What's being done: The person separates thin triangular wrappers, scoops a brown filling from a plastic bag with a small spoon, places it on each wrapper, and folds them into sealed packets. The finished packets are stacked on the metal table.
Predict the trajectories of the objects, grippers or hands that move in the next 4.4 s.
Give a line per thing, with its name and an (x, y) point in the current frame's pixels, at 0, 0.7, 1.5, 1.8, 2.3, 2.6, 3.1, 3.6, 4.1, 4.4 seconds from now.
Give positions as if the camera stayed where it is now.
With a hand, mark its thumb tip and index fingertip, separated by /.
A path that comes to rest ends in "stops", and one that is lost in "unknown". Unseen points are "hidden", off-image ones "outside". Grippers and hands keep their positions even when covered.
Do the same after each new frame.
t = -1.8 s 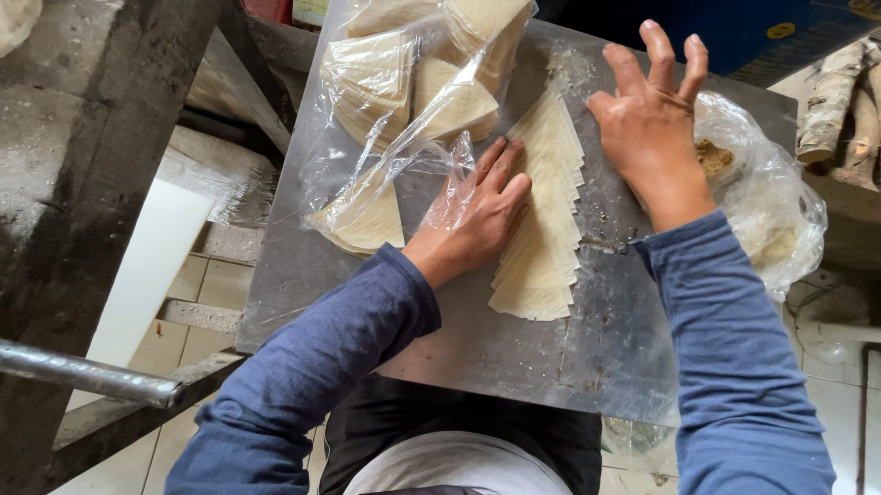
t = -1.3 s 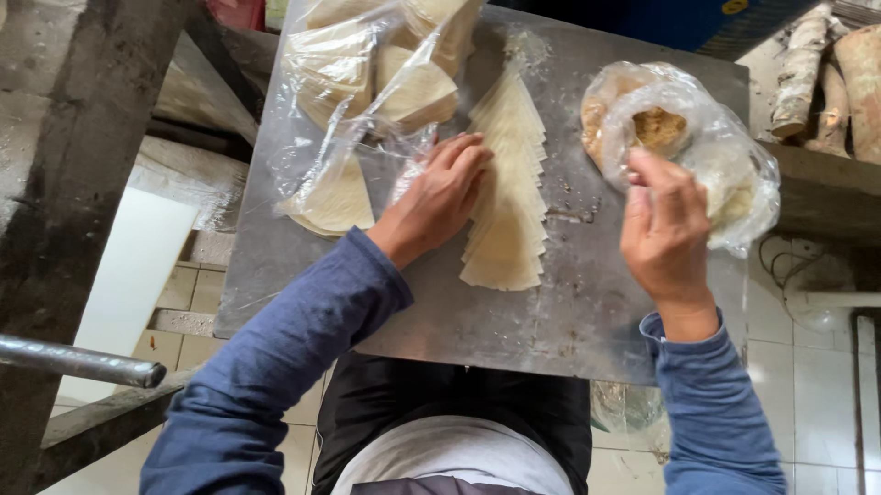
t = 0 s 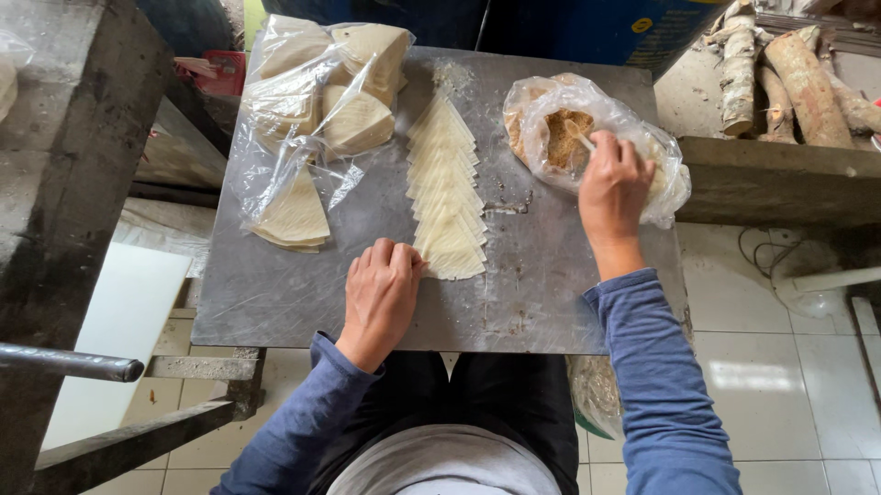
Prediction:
small white plastic spoon: (581, 136) (560, 142) (508, 214) (464, 251) (452, 256) (523, 205) (557, 151) stops
left hand: (422, 264)/(412, 261) (422, 260)/(409, 250) (417, 262)/(403, 254) (418, 263)/(404, 254) (420, 262)/(405, 254) (419, 261)/(405, 254) (416, 259)/(410, 246) (427, 263)/(425, 246) stops
right hand: (594, 145)/(596, 135) (575, 153)/(578, 137) (534, 224)/(542, 204) (496, 255)/(499, 239) (493, 274)/(479, 264) (558, 219)/(563, 217) (530, 226)/(531, 205) (472, 266)/(466, 243) stops

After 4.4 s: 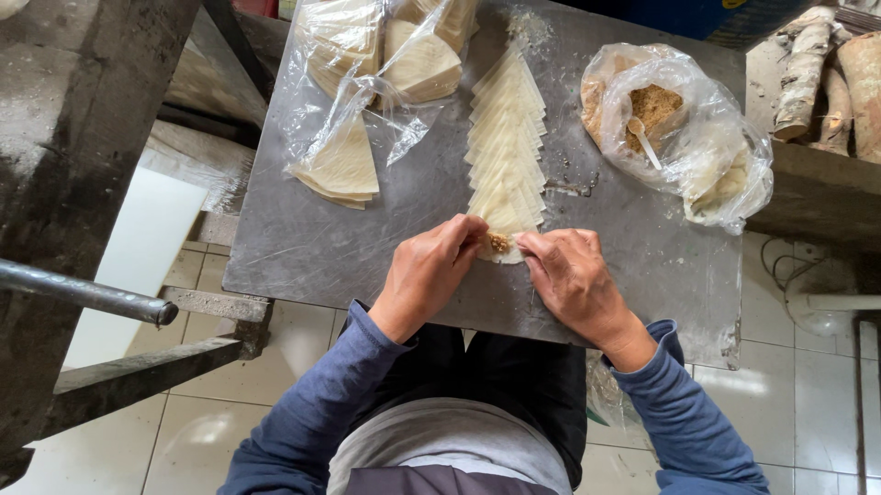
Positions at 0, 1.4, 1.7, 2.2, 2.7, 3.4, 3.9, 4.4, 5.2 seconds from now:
thin triangular wrapper: (501, 239) (499, 234) (497, 231) (497, 224) (497, 223) (496, 230) (501, 229) (497, 224) (501, 218)
left hand: (477, 248)/(479, 227) (483, 248)/(485, 236) (480, 247)/(486, 236) (471, 258)/(486, 240) (489, 248)/(482, 239) (486, 229)/(484, 219) (476, 229)/(479, 224) (478, 227)/(482, 216) (489, 220)/(486, 209)
right hand: (527, 258)/(519, 233) (515, 243)/(522, 214) (509, 250)/(507, 232) (501, 273)/(497, 242) (512, 249)/(499, 239) (507, 250)/(501, 237) (502, 246)/(504, 225) (498, 238)/(498, 221) (503, 224)/(506, 215)

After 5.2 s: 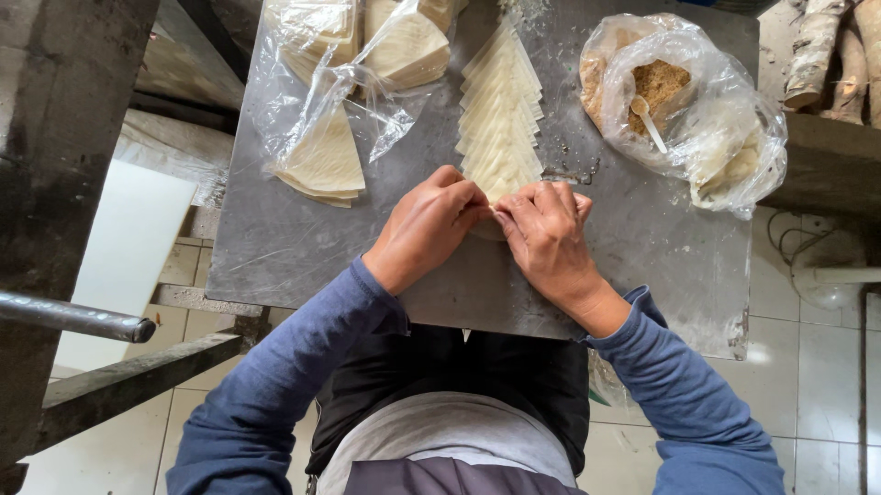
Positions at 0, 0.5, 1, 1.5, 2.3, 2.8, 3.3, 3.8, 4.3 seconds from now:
thin triangular wrapper: (494, 210) (493, 217) (492, 188) (496, 174) (848, 283) hidden hidden hidden hidden
thin triangular wrapper: hidden hidden (497, 212) (497, 212) (497, 212) (498, 207) (493, 214) (479, 206) (506, 186)
left hand: (482, 213)/(478, 202) (485, 230)/(479, 214) (482, 231)/(470, 163) (482, 235)/(468, 180) (485, 219)/(464, 205) (482, 226)/(467, 201) (457, 215)/(462, 206) (452, 216)/(457, 207) (455, 217)/(465, 200)
right hand: (496, 217)/(499, 207) (503, 243)/(498, 218) (472, 229)/(507, 138) (509, 192)/(507, 170) (837, 296)/(848, 280) (682, 351)/(689, 354) (802, 354)/(809, 346) (495, 244)/(488, 227) (532, 176)/(531, 175)

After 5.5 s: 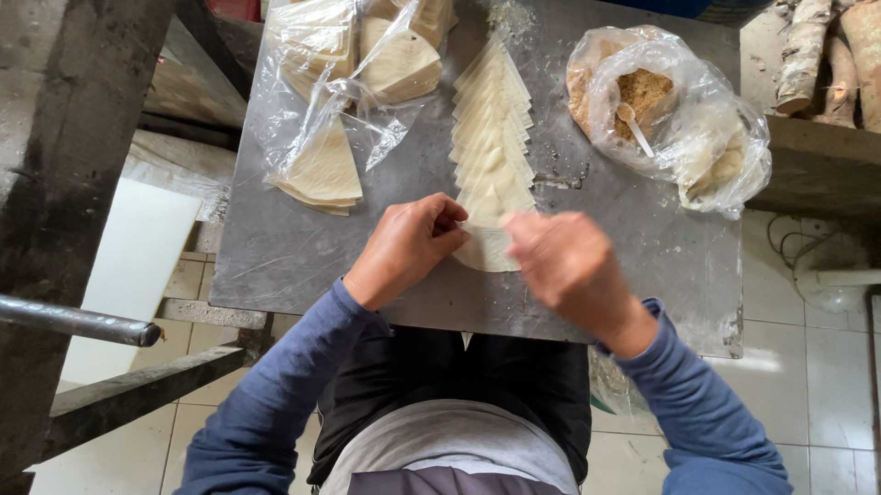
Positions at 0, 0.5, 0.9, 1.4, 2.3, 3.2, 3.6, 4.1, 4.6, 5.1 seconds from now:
small white plastic spoon: (635, 128) (635, 131) (642, 123) (650, 113) (612, 162) (513, 232) (650, 126) (638, 131) stops
left hand: (463, 234)/(458, 213) (464, 250)/(454, 222) (458, 240)/(453, 223) (460, 241)/(453, 223) (456, 240)/(449, 223) (454, 237)/(447, 223) (453, 233)/(451, 221) (462, 248)/(457, 232) (465, 251)/(463, 234) (467, 254)/(470, 244)
right hand: (521, 244)/(519, 225) (639, 143)/(650, 130) (677, 107)/(675, 111) (667, 131)/(666, 127) (635, 180)/(632, 168) (557, 255)/(552, 242) (668, 132)/(669, 121) (517, 275)/(506, 260) (497, 268)/(487, 254) (487, 268)/(482, 253)

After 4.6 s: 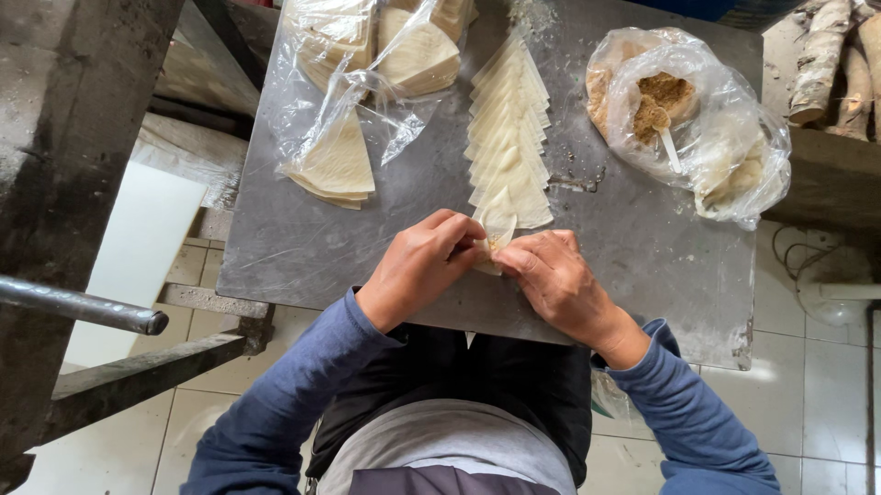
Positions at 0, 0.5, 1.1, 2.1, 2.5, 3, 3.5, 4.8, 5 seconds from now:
thin triangular wrapper: (497, 239) (497, 226) (497, 224) (494, 234) (494, 230) (498, 233) (499, 230) (495, 217) (492, 213)
left hand: (478, 252)/(477, 234) (480, 255)/(483, 245) (481, 259)/(483, 245) (472, 262)/(480, 252) (479, 272)/(479, 249) (494, 233)/(483, 223) (482, 251)/(486, 235) (483, 216)/(477, 206) (474, 200)/(476, 192)
right hand: (510, 271)/(501, 256) (500, 270)/(496, 255) (501, 272)/(499, 251) (500, 270)/(499, 250) (503, 263)/(498, 246) (512, 238)/(508, 228) (504, 248)/(503, 234) (514, 232)/(504, 212) (511, 237)/(507, 202)

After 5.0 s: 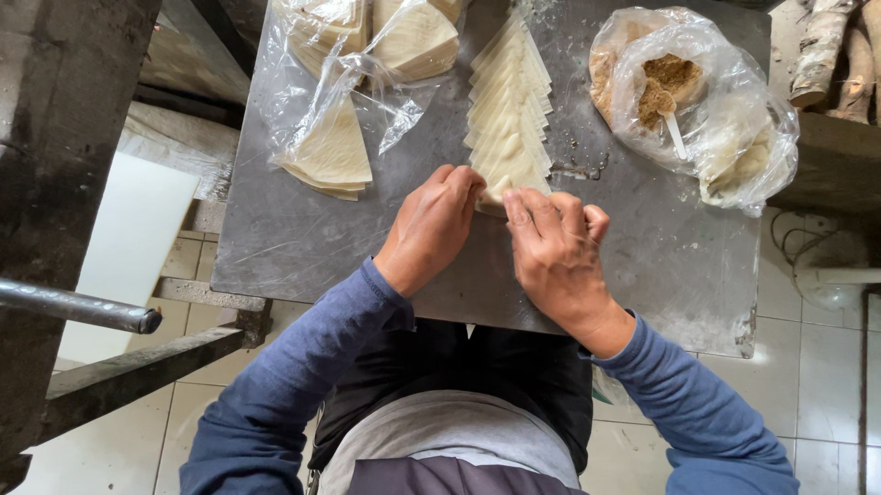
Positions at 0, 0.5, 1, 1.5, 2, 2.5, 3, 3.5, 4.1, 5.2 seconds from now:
small white plastic spoon: (670, 124) (670, 124) (670, 124) (670, 124) (670, 124) (670, 124) (677, 128) (660, 114) (652, 118) (525, 211)
thin triangular wrapper: (494, 205) (503, 166) (504, 154) (599, 141) hidden hidden hidden hidden hidden hidden
thin triangular wrapper: hidden (503, 197) (503, 197) (503, 197) (530, 198) (524, 215) (517, 226) (512, 224) (508, 222) (505, 224)
left hand: (476, 192)/(477, 184) (470, 189)/(470, 176) (476, 193)/(472, 190) (486, 207)/(469, 203) (488, 205)/(480, 199) (476, 219)/(472, 212) (470, 228)/(465, 212) (472, 224)/(464, 213) (471, 224)/(463, 212) (465, 222)/(460, 211)
right hand: (513, 229)/(509, 194) (489, 189)/(518, 122) (514, 167)/(518, 149) (613, 159)/(607, 152) (722, 365)/(735, 363) (740, 367)/(743, 362) (686, 162)/(696, 148) (665, 133)/(673, 129) (668, 126)/(670, 123) (555, 218)/(551, 212)

